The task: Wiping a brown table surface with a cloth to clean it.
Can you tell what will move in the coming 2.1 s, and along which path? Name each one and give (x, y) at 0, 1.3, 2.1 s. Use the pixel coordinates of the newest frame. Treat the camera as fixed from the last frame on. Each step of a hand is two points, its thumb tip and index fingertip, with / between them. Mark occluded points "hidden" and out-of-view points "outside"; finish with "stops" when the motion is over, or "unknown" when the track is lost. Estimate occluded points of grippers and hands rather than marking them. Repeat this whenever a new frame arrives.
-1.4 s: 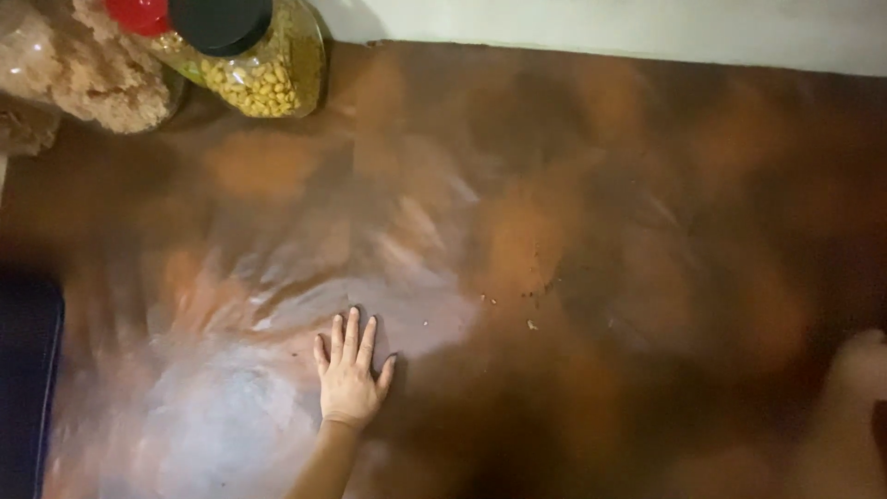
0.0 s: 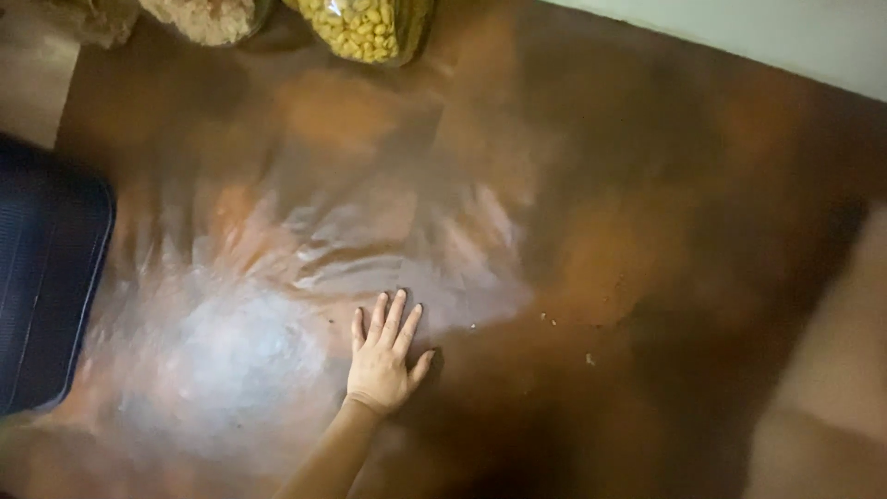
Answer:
dark cleaning cloth: hidden (620, 274) outside
left hand: (429, 355)/(417, 308) (413, 344)/(413, 307) (406, 341)/(407, 304)
right hand: (856, 91)/(851, 82) (623, 317)/(606, 320) outside

